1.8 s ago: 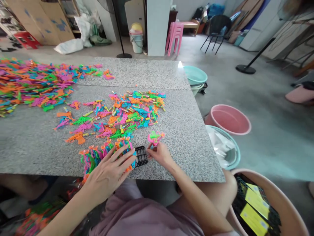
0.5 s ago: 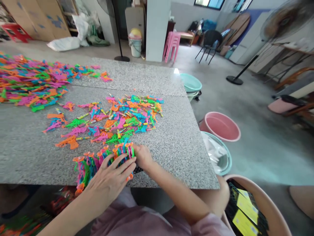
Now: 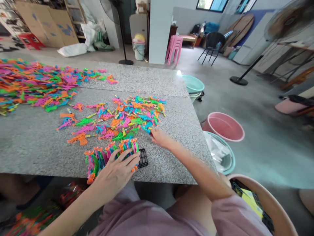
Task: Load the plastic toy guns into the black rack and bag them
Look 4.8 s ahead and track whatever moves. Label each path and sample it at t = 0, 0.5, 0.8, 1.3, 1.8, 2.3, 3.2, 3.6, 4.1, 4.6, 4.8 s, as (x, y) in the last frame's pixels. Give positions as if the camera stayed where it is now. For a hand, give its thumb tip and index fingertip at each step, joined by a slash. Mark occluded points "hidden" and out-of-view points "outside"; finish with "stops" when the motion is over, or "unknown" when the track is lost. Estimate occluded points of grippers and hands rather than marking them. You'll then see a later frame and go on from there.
blue and green toy gun: (147, 128) (145, 160) (139, 160) (137, 157) hidden hidden hidden hidden hidden hidden hidden
blue and green toy gun: hidden hidden hidden hidden (151, 139) (147, 145) hidden hidden hidden hidden hidden
green toy gun: hidden hidden hidden hidden hidden hidden hidden (179, 132) (175, 131) (158, 153) (147, 155)
left hand: (134, 166)/(139, 161) (133, 167)/(141, 159) (131, 165)/(145, 153) (137, 166)/(139, 159) (137, 168)/(138, 162) (134, 167)/(138, 162) (139, 171)/(140, 161) (140, 168)/(140, 161) (139, 168)/(139, 162) (138, 166)/(139, 161) (137, 166)/(139, 160)
right hand: (152, 137)/(150, 136) (142, 167)/(142, 165) (140, 166)/(140, 161) (141, 164)/(141, 159) (155, 149)/(157, 148) (144, 151)/(142, 148) (145, 134)/(141, 130) (184, 133)/(182, 131) (176, 135)/(179, 132) (152, 162)/(154, 160) (141, 164)/(141, 163)

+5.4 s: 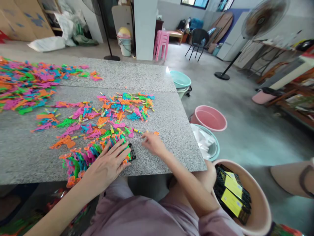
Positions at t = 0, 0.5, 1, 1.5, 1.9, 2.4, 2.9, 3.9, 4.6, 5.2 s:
orange and blue toy gun: (156, 134) (158, 145) (152, 132) (133, 132) (132, 133) (127, 133) (129, 133) (132, 133) (140, 157) (165, 182)
pink and green toy gun: (130, 132) (130, 132) (130, 132) (130, 132) (130, 132) (130, 132) (134, 135) (137, 135) stops
left hand: (127, 161)/(130, 151) (125, 161)/(130, 152) (124, 162)/(130, 153) (126, 162)/(130, 155) (126, 161)/(130, 154) (127, 160)/(130, 153) (128, 162)/(129, 153) (118, 169)/(130, 160) (139, 157)/(128, 134) (160, 174)/(158, 174)
right hand: (141, 145)/(138, 142) (160, 139)/(158, 141) (145, 144)/(149, 143) (128, 146)/(128, 146) (130, 146)/(129, 146) (124, 145)/(124, 148) (144, 137)/(142, 135) (126, 148)/(123, 148) (145, 166)/(144, 163) (160, 171)/(161, 176)

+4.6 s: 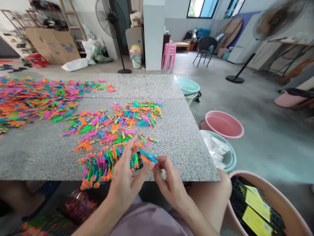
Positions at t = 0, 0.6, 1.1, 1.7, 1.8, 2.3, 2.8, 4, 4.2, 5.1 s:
orange and blue toy gun: (148, 156) (165, 175) (168, 172) (167, 178) (168, 178) (165, 173) (168, 180) (168, 211) (170, 210) (170, 205)
left hand: (148, 160)/(138, 139) (168, 180)/(167, 180) (165, 176)/(168, 178) (169, 179)/(170, 177) (170, 181)/(170, 177) (164, 177)/(164, 171) (162, 183)/(163, 169) (159, 219)/(164, 230) (160, 220)/(166, 230) (169, 210)/(172, 218)
right hand: (153, 170)/(152, 167) (168, 177)/(170, 182) (168, 175)/(168, 179) (170, 182)/(170, 181) (171, 182)/(170, 181) (167, 176)/(167, 181) (165, 180)/(168, 188) (163, 213)/(166, 232) (164, 213)/(167, 232) (168, 202)/(168, 217)

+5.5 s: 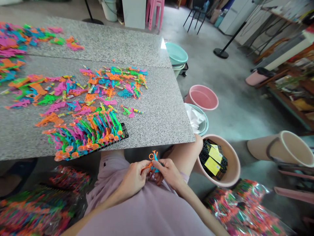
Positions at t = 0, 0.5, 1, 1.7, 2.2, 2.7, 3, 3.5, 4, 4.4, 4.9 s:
orange and blue toy gun: (154, 163) (155, 162) (155, 160) (154, 158) (151, 154) (169, 155) (147, 147) (151, 146) (151, 148) stops
left hand: (151, 168)/(153, 174) (154, 166)/(157, 167) (158, 163)/(161, 161) (157, 161)/(158, 155) (154, 160)/(156, 152) (159, 170)/(168, 162) (153, 152)/(152, 144) (152, 147)/(153, 144) (157, 151)/(156, 147) (155, 153)/(155, 148) (153, 150)/(152, 146)
right hand: (151, 160)/(153, 172) (154, 156)/(153, 169) (157, 154)/(160, 160) (156, 151)/(162, 162) (156, 153)/(158, 158) (166, 155)/(163, 156) (151, 152)/(151, 155) (161, 148)/(159, 139) (163, 150)/(162, 146) stops

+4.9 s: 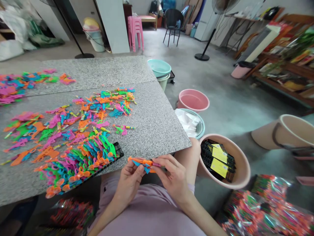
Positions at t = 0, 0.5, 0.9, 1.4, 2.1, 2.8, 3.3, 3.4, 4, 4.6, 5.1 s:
orange and blue toy gun: (143, 165) (146, 165) (145, 161) (137, 159) (132, 141) (116, 140) (108, 142) (108, 141) (107, 142) hidden hidden
pink and green toy gun: (123, 130) (123, 130) (123, 130) (123, 130) (123, 130) (123, 130) (123, 130) (123, 130) (123, 130) (127, 136) (113, 154)
left hand: (144, 166)/(144, 162) (149, 166)/(148, 167) (148, 160)/(146, 162) (142, 157)/(141, 160) (118, 160)/(115, 145) (116, 159)/(115, 147) (112, 159)/(112, 147) (111, 159)/(112, 147) (110, 159)/(113, 149) (111, 159)/(112, 150) (112, 158)/(111, 143)
right hand: (155, 165)/(152, 163) (152, 165)/(150, 167) (150, 163)/(152, 166) (145, 163)/(148, 170) (133, 147)/(132, 146) (114, 147)/(110, 143) (110, 145)/(106, 144) (111, 146)/(107, 145) (110, 146)/(107, 145) (127, 147)/(126, 142) (117, 158)/(115, 154)

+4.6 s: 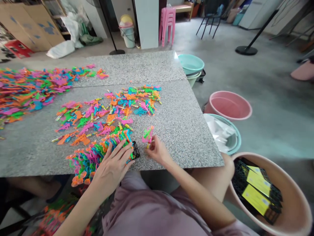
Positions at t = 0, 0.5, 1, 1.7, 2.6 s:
black rack of toy guns: (104, 158) (102, 158) (97, 158) (97, 151) (92, 153)
pink and green toy gun: (149, 136) (133, 153) hidden hidden hidden
pink and green toy gun: (126, 123) (126, 123) (123, 123) (136, 144) (133, 140)
left hand: (132, 160)/(134, 150) (134, 160)/(134, 144) (130, 160)/(134, 150) (119, 163)/(130, 154) (119, 165)/(129, 159)
right hand: (147, 148)/(146, 143) (137, 157)/(135, 152) (126, 131)/(130, 127) (132, 148)/(130, 144) (132, 146)/(132, 145)

